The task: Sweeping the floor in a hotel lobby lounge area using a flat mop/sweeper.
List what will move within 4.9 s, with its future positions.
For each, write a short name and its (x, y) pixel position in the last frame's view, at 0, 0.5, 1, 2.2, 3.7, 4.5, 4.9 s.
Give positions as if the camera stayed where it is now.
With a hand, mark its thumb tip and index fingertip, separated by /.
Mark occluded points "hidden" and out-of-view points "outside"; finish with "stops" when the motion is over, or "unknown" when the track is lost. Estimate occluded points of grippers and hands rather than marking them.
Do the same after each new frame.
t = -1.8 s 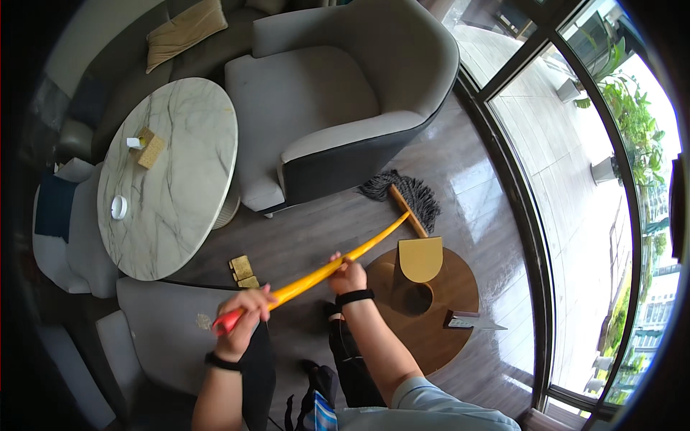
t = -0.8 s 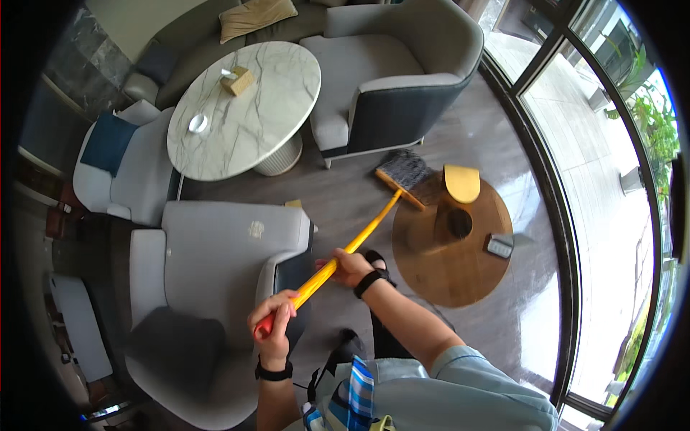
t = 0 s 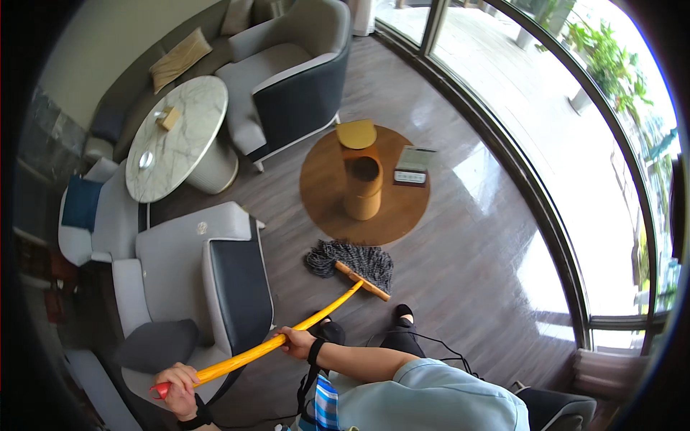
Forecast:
yellow-handled mop with gray string head: (310, 321) (441, 240) (425, 236) (386, 323) (283, 378) (307, 322) (287, 417)
gray armchair with dark outer shell: (194, 293) (194, 293) (194, 293) (194, 293) (202, 298) (213, 294) (219, 275)
left hand: (178, 386)/(184, 392) (387, 310)/(392, 310) (408, 315)/(407, 315) outside (128, 358)/(136, 358) (140, 358)/(151, 359) (151, 359)/(165, 363)
right hand: (277, 329)/(276, 331) (402, 250)/(408, 251) (400, 264)/(412, 252) (366, 336)/(368, 338) (276, 411)/(285, 412) (306, 362)/(316, 365) outside

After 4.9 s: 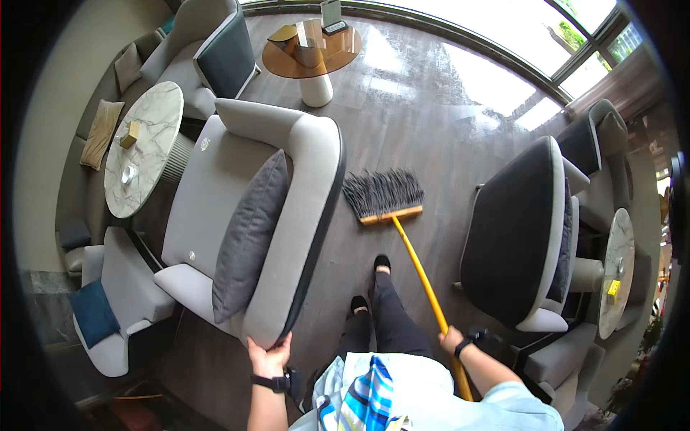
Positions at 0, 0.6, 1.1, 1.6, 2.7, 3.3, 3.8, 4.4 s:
yellow-handled mop with gray string head: (424, 279) (427, 339) (417, 327) (449, 207) (479, 127) (410, 264) (378, 353) (402, 407)
gray armchair with dark outer shell: (253, 221) (246, 203) (252, 209) (254, 199) stops
left hand: (246, 335)/(264, 324) (247, 322)/(237, 318) (295, 289)/(261, 254) unknown
right hand: (439, 335)/(447, 333) (427, 387)/(427, 393) (409, 394)/(405, 395) (439, 250)/(439, 260) (469, 159)/(467, 168) (358, 299)/(351, 308) (328, 369)/(327, 370) (352, 406)/(351, 406)

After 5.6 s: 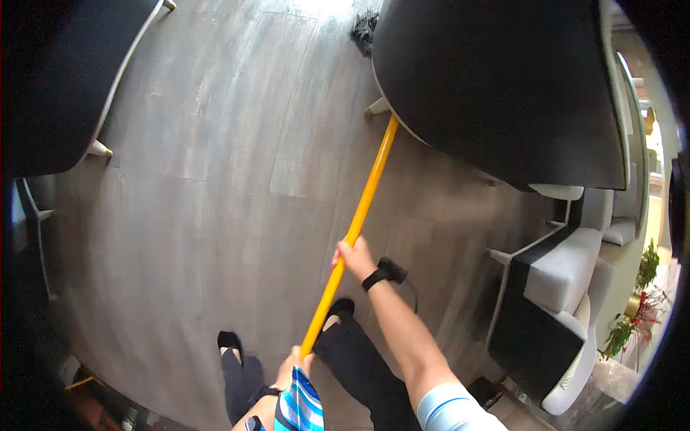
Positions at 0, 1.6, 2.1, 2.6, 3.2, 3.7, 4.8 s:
yellow-handled mop with gray string head: (367, 198) (273, 381) (426, 353) (458, 300) (384, 316) (401, 364) hidden
right hand: (340, 242)/(342, 244) (99, 407)/(94, 402) (358, 365)/(348, 369) (376, 390)/(373, 383) (346, 357)/(332, 361) (393, 364)/(388, 367) (564, 356)/(562, 365)

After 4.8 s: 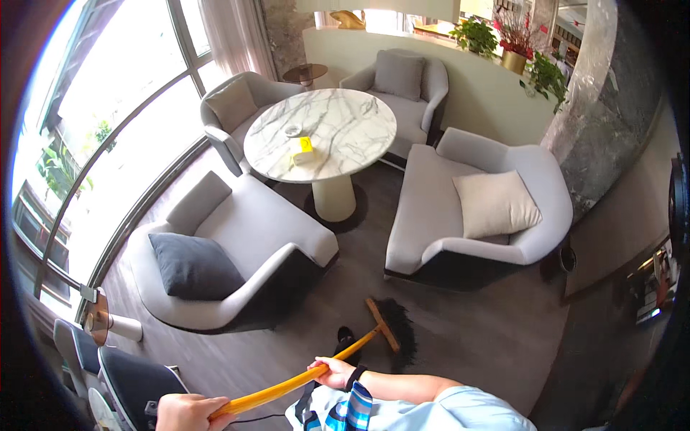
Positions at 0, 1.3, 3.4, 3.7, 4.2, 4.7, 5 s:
yellow-handled mop with gray string head: (345, 353) (373, 212) (376, 226) (378, 245) (353, 285) (376, 295) (396, 306)
left hand: (237, 423)/(231, 408) (342, 272)/(340, 275) (379, 276)/(385, 283) (374, 309)/(381, 327) (356, 367)/(368, 373) (400, 393)/(410, 395) (417, 410)/(425, 409)
right hand: (315, 358)/(316, 361) (357, 236)/(367, 232) (372, 247)/(377, 245) (370, 281)/(375, 281) (347, 321)/(353, 317) (377, 325)/(380, 320) (396, 333)/(399, 327)

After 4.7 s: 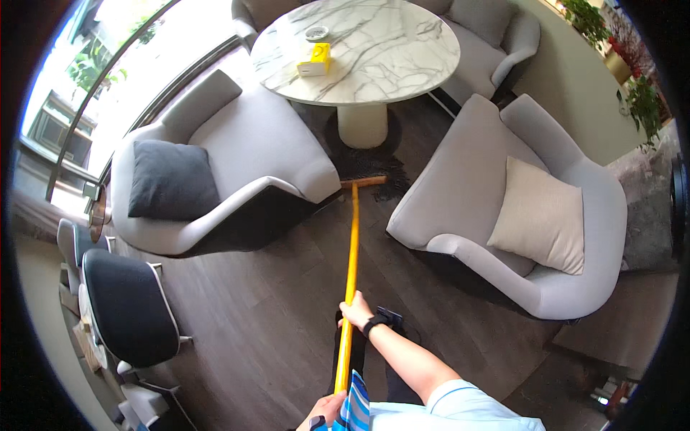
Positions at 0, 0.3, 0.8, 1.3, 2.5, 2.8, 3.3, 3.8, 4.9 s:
yellow-handled mop with gray string head: (351, 272) (367, 299) (307, 374) (280, 383) (287, 398) (282, 385) (284, 376) (337, 323) (305, 358)
left hand: (319, 403)/(329, 407) (328, 424)/(338, 425) outside outside outside outside outside outside outside
right hand: (341, 304)/(348, 297) (356, 325)/(365, 317) (295, 416)/(304, 409) (260, 403)/(263, 403) (269, 398)/(271, 399) (269, 378)/(271, 382) (295, 338)/(296, 341) (353, 317)/(356, 319) (314, 317)/(315, 317)

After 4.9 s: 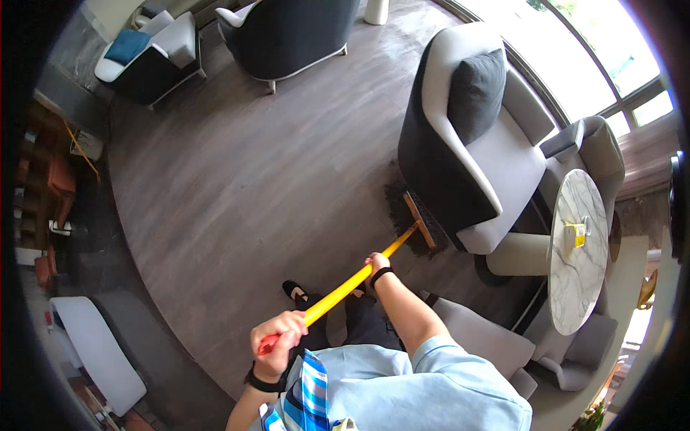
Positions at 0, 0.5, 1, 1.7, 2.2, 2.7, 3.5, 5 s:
yellow-handled mop with gray string head: (364, 273) (235, 307) (218, 335) (407, 315) (395, 302) (314, 293) (299, 284) (134, 394)
left hand: (292, 334)/(292, 344) outside unknown
right hand: (371, 254)/(372, 255) (231, 320)/(231, 321) (203, 354)/(204, 360) (407, 299)/(402, 303) (391, 289)/(389, 291) (285, 300)/(283, 304) (329, 254)/(329, 256) (159, 393)/(160, 393)

